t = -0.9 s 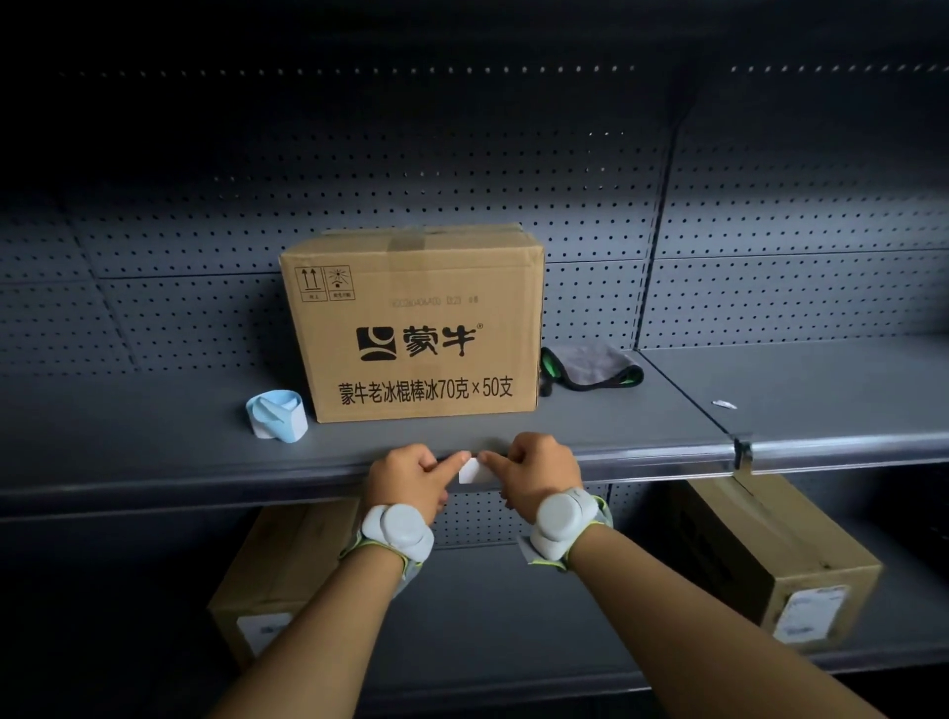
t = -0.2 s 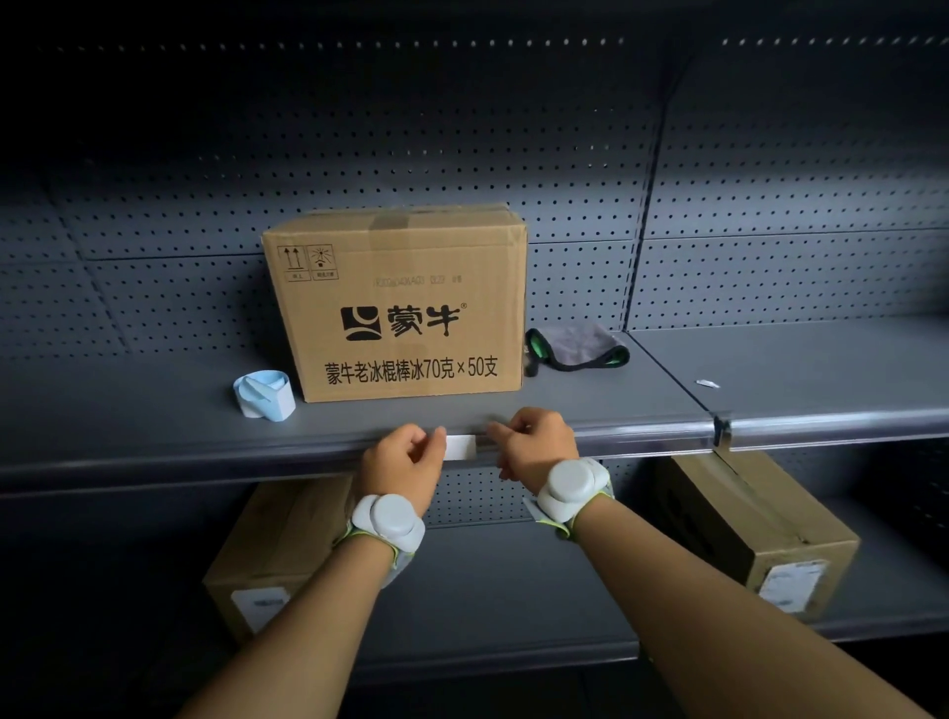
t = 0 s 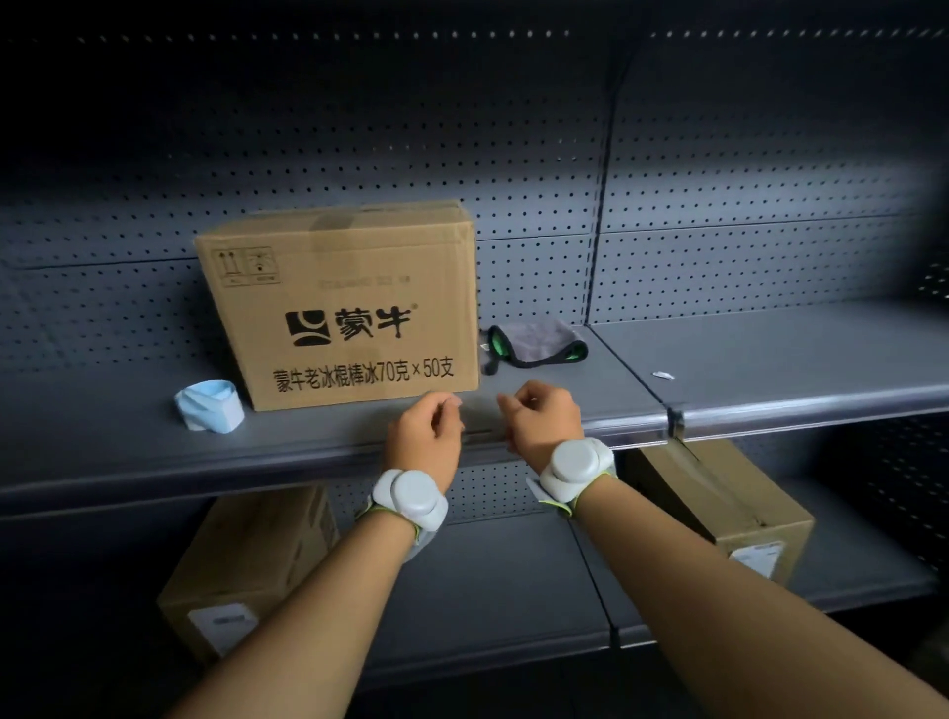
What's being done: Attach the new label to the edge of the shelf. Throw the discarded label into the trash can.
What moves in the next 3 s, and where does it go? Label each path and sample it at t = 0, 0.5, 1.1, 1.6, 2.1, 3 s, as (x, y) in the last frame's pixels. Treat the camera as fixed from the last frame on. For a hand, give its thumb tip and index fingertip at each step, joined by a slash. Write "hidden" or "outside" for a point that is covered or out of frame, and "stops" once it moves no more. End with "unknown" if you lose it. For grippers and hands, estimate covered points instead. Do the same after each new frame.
small crumpled white label: (663, 375) (663, 375) (664, 365) (535, 349) (363, 605) outside
left hand: (451, 400)/(465, 408) (634, 370)/(630, 360) (658, 369)/(657, 369) (540, 359)/(540, 350) (166, 594)/(163, 583) outside
right hand: (506, 396)/(512, 412) (665, 370)/(680, 360) (678, 369)/(670, 370) (548, 352)/(551, 348) (174, 583)/(157, 593) outside

